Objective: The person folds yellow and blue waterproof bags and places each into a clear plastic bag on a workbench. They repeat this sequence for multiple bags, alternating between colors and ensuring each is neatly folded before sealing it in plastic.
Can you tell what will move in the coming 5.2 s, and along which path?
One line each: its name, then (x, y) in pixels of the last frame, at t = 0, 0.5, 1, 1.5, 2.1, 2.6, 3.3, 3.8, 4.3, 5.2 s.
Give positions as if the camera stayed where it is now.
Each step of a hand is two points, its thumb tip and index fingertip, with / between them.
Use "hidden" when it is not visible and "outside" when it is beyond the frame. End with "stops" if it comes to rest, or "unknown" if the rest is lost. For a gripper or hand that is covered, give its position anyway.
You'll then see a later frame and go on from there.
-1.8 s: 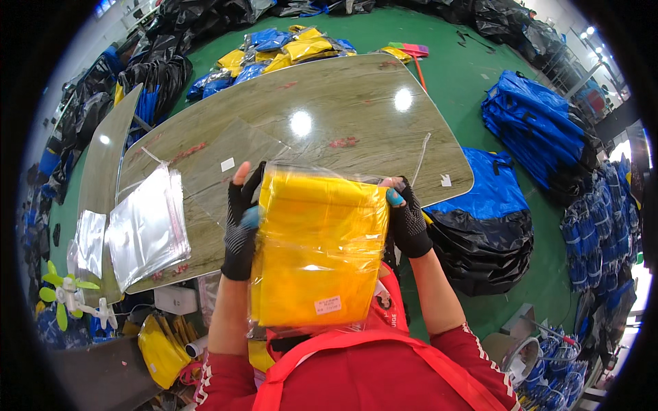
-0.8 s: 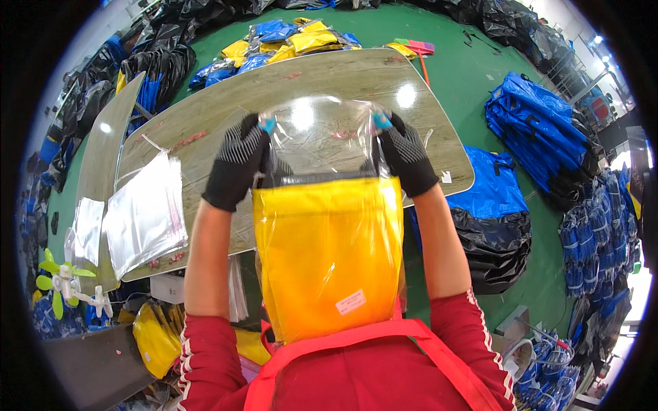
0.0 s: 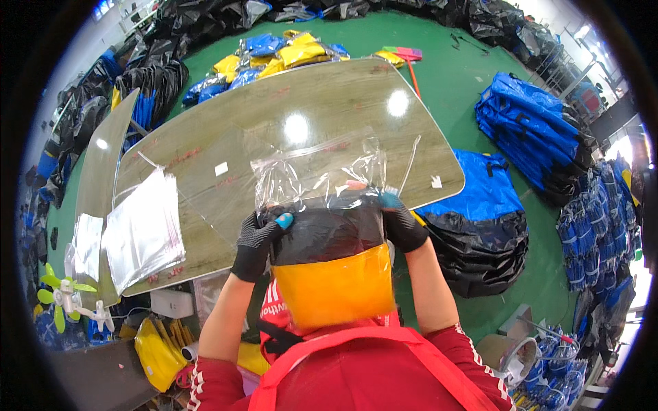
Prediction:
folded yellow and black waterproof bag: (331, 263) (333, 256) (335, 254) (333, 251) (332, 250) (331, 239) (340, 253) (337, 36) (327, 38) (303, 42)
clear plastic bag with label: (329, 238) (330, 244) (331, 236) (330, 229) (330, 233) (331, 235) (339, 246) (335, 36) (325, 37) (303, 42)
blue and black waterproof bag: (475, 211) (475, 211) (475, 211) (475, 211) (475, 211) (475, 211) (484, 210) (488, 158) (320, 152) (285, 181)
thin adhesive liner strip: hidden hidden hidden (307, 144) (379, 118) (424, 74) (424, 74) hidden hidden hidden
left hand: (284, 218)/(285, 212) (276, 184)/(281, 189) (276, 174)/(283, 172) (267, 168)/(284, 166) (266, 171)/(279, 171) (260, 206)/(274, 201) (276, 237)/(270, 221) (242, 122)/(261, 118) (198, 112)/(218, 108) (165, 216)/(156, 215)
right hand: (371, 179)/(358, 185) (358, 167)/(357, 170) (389, 140)/(384, 145) (343, 133)/(330, 124) (390, 59)/(387, 61) (383, 184)/(368, 177) (441, 216)/(450, 206) (506, 174)/(504, 172) (402, 287)/(393, 280) (454, 156)/(455, 164)

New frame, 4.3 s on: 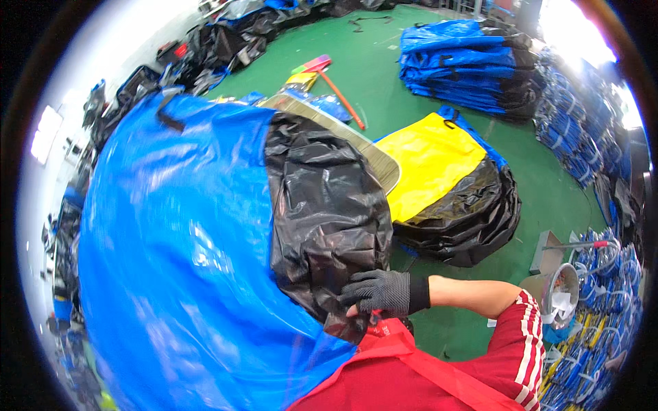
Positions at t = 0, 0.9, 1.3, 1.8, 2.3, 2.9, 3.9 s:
blue and black waterproof bag: (231, 236) (227, 266) (251, 262) (238, 263) (238, 248) (259, 261) (263, 260)
left hand: (146, 244)/(160, 231) (176, 320)/(169, 322) (223, 271)/(218, 258) (322, 241)/(311, 209) (316, 228)/(312, 204) (337, 227)/(330, 205) (348, 237)/(343, 206)
right hand: (363, 311)/(351, 307) (372, 153)/(379, 158) (336, 154)/(351, 147) (299, 194)/(314, 206) (309, 124)/(336, 114) (369, 250)/(355, 222) (363, 261)/(358, 238)

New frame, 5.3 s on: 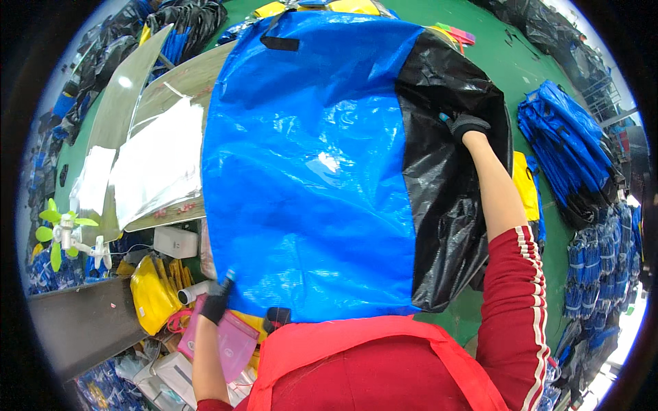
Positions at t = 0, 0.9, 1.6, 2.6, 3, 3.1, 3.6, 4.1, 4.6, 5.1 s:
blue and black waterproof bag: (344, 175) (354, 135) (350, 125) (351, 137) (346, 135) (349, 145) (360, 164) (352, 182) (347, 162) (369, 160)
left hand: (229, 268)/(228, 269) (234, 30)/(242, 30) (173, 35)/(184, 30) (212, 83)/(206, 76) (372, 137)/(375, 104) (373, 134)/(377, 105) (241, 75)/(249, 56) (266, 149)/(257, 122) (386, 137)/(390, 109) (429, 156)/(437, 129)
right hand: (442, 115)/(452, 95) (450, 129)/(461, 118) (448, 124)/(459, 122) (433, 91)/(440, 92) (431, 54)/(442, 43) (436, 70)/(445, 69) (431, 141)/(419, 132) (466, 136)/(475, 121) (440, 112)/(445, 85) (454, 227)/(453, 210)

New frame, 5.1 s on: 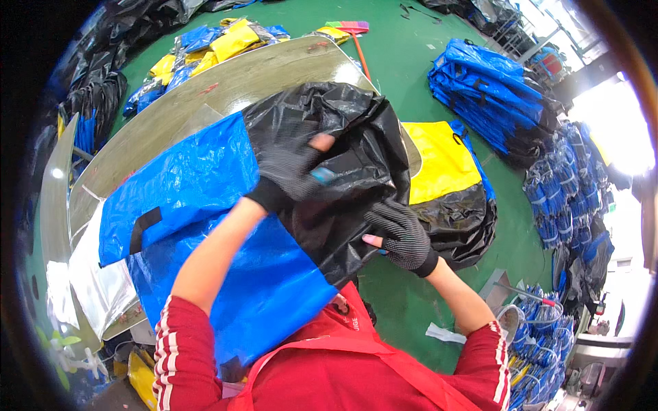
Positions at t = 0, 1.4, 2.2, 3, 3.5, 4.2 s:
blue and black waterproof bag: (267, 216) (234, 202) (253, 194) (255, 194) (255, 203) (259, 193)
left hand: (328, 184)/(329, 152) (127, 261)/(104, 252) (217, 206)/(220, 180) (167, 259)/(168, 236) (145, 265)/(134, 262) (298, 200)/(285, 154)
right hand: (376, 249)/(367, 235) (320, 170)/(328, 166) (315, 244)/(304, 219) (302, 145)/(318, 139) (307, 140)/(326, 138) (352, 126)/(363, 128)

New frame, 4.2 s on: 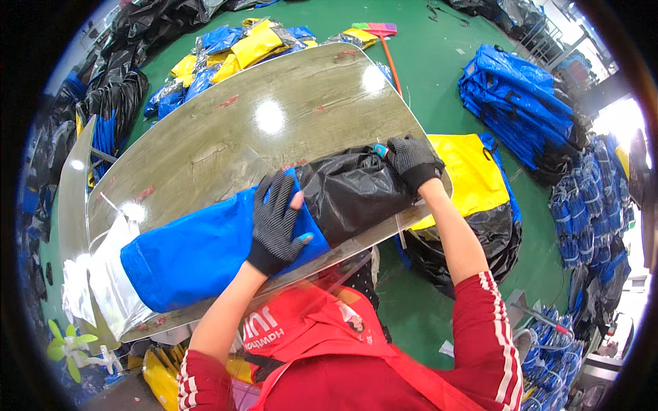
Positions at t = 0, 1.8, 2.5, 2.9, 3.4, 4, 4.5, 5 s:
blue and black waterproof bag: (283, 221) (216, 267) (236, 250) (227, 252) (272, 233) (282, 235) (278, 230) (363, 145)
left hand: (323, 232)/(311, 184) (187, 201)/(189, 175) (172, 285)/(146, 274) (148, 291)/(152, 280) (256, 204)/(248, 185) (309, 238)/(311, 195) (255, 186)/(250, 162) (323, 207)/(299, 160)
right hand: (383, 150)/(393, 151) (241, 231)/(250, 220) (228, 252)/(224, 226) (217, 262)/(208, 240) (238, 262)/(229, 260) (276, 312)/(270, 286) (310, 272)/(302, 217) (371, 199)/(367, 177)

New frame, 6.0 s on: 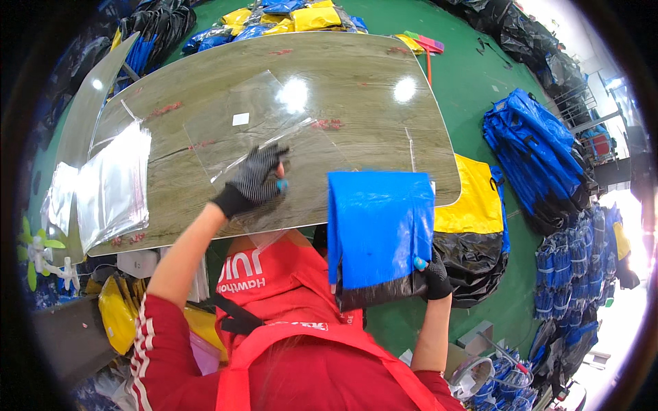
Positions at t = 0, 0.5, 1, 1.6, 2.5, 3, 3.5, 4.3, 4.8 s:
blue and black waterproof bag: (380, 236) (368, 239) (322, 239) (275, 258) (272, 261) (273, 263) (278, 260) (271, 258) (278, 262)
clear plastic bag with label: (265, 149) (264, 151) (258, 146) (244, 150) (263, 158) (271, 156) (290, 160) (283, 183) (284, 196)
left hand: (283, 181)/(282, 154) (284, 196)/(279, 188) (278, 188)/(278, 180) (251, 202)/(247, 197) (251, 223)/(251, 218) (230, 206)/(212, 188) (250, 258)/(227, 228) (253, 240)/(247, 227) (243, 277)/(248, 258)
right hand: (411, 258)/(412, 233) (407, 254)/(405, 230) (355, 262)/(361, 235) (335, 189)/(333, 197) (321, 224)/(328, 225) (305, 219)/(315, 209) (310, 263)/(323, 247) (306, 256)/(312, 239) (317, 276)/(331, 240)

